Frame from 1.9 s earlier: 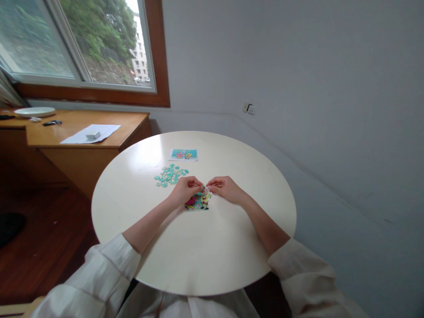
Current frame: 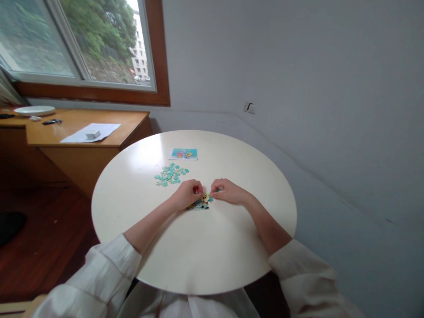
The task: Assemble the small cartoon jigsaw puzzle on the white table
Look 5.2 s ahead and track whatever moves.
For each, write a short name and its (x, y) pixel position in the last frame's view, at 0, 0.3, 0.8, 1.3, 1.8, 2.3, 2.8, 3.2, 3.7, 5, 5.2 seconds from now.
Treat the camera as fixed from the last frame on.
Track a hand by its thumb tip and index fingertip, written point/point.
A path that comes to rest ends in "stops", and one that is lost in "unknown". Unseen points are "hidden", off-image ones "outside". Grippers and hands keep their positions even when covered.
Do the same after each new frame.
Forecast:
left hand: (202, 194)/(201, 195) (202, 196)/(202, 196) (204, 199)/(203, 197) (205, 199)/(203, 198) (197, 194)/(208, 196) (195, 196)/(209, 198) (196, 197)/(208, 200) (197, 196)/(210, 198) (199, 201)/(209, 206) stops
right hand: (211, 195)/(212, 197) (211, 197)/(213, 198) (210, 196)/(213, 197) (209, 197)/(214, 197) (214, 184)/(221, 186) (217, 181)/(223, 184) (216, 187)/(217, 186) (217, 190)/(216, 189) (218, 190)/(215, 188) (216, 188)/(214, 187) (216, 186)/(214, 186)

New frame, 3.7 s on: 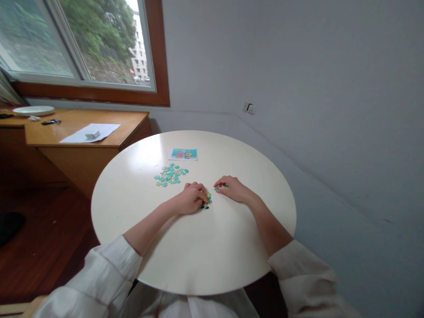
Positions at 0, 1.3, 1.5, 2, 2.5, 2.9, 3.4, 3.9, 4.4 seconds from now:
turquoise puzzle piece: (217, 189) (216, 190) (216, 189) (213, 195) (212, 199) stops
right hand: (217, 191)/(215, 189) (216, 188)/(214, 188) (216, 187)/(214, 187) (213, 194)/(213, 194) (214, 197)/(212, 197) (214, 197)/(212, 197) (213, 198)/(213, 198) (214, 198)/(214, 198) (219, 181)/(222, 182)

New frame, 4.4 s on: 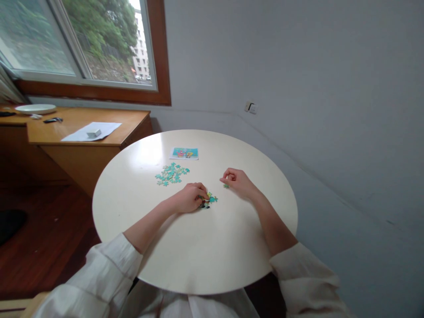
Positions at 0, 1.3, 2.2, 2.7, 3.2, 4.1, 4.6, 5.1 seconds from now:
light green puzzle piece: (227, 185) (227, 188) (208, 185) (205, 186) (194, 183) (190, 188) stops
left hand: (198, 199)/(210, 202) (186, 182)/(193, 183) (203, 189)/(204, 186) (202, 187)/(201, 186) (190, 182)/(192, 182) (189, 186)/(188, 188) stops
right hand: (219, 180)/(223, 181) (226, 188)/(228, 186) (208, 186)/(209, 184) (207, 187)/(207, 185) (208, 189)/(208, 187) (205, 198)/(204, 194) stops

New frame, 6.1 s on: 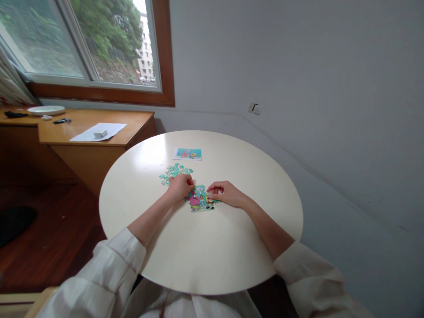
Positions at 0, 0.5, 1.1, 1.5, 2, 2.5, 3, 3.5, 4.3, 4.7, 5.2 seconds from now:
partly assembled cartoon puzzle: (201, 199) (201, 199) (201, 199) (204, 199) (205, 199) (207, 197) (208, 192) (204, 189) stops
left hand: (192, 186)/(191, 188) (192, 186)/(191, 188) (194, 184)/(194, 186) (205, 201)/(206, 191) (203, 209)/(209, 194) (205, 208)/(211, 194) (209, 202)/(212, 193) (184, 173)/(188, 173) (166, 171)/(170, 171) (167, 174)/(170, 171) (167, 177)/(170, 173)
right hand: (208, 197)/(207, 194) (210, 191)/(209, 190) (213, 186)/(212, 187) (215, 185)/(214, 185) (216, 184)/(215, 185) (215, 184)/(215, 185) (216, 184)/(215, 185) (209, 186)/(205, 181) unknown

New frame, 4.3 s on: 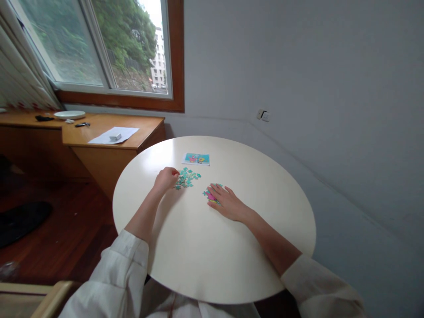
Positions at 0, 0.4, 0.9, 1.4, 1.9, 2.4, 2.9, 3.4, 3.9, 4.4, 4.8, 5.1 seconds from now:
teal puzzle piece: hidden hidden (178, 185) (179, 185) (179, 184) (179, 181) (190, 178) (204, 187) (209, 191) (209, 192) (208, 193) (206, 194)
left hand: (176, 176)/(179, 176) (176, 179)/(179, 176) (176, 181)/(179, 177) (178, 185)/(180, 184) (178, 184)/(180, 183) (178, 183)/(180, 182) (192, 180)/(189, 178) (206, 191)/(204, 188) (208, 196)/(207, 192) (210, 195)/(208, 192) (208, 194)/(210, 192) (204, 195)/(205, 194)

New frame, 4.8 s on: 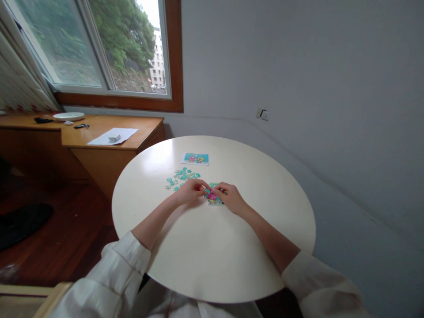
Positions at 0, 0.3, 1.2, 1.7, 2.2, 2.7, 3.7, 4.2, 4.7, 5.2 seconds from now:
left hand: (207, 193)/(209, 191) (203, 194)/(204, 193) (206, 195)/(205, 195) (204, 196)/(205, 197) (200, 190)/(201, 192) (189, 177)/(191, 178) (168, 172)/(173, 171) (170, 178)/(170, 175) (172, 185)/(172, 180) (171, 185)/(171, 182)

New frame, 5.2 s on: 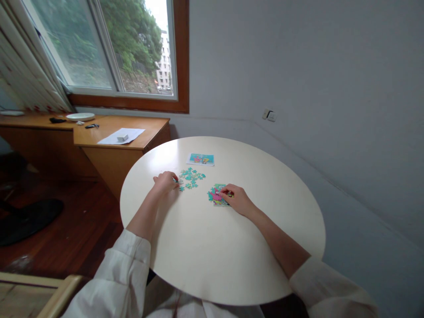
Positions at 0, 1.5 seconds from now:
teal puzzle piece: (179, 184) (212, 191)
left hand: (177, 185)/(177, 182) (211, 194)/(208, 190)
right hand: (220, 193)/(220, 196) (217, 195)/(214, 190)

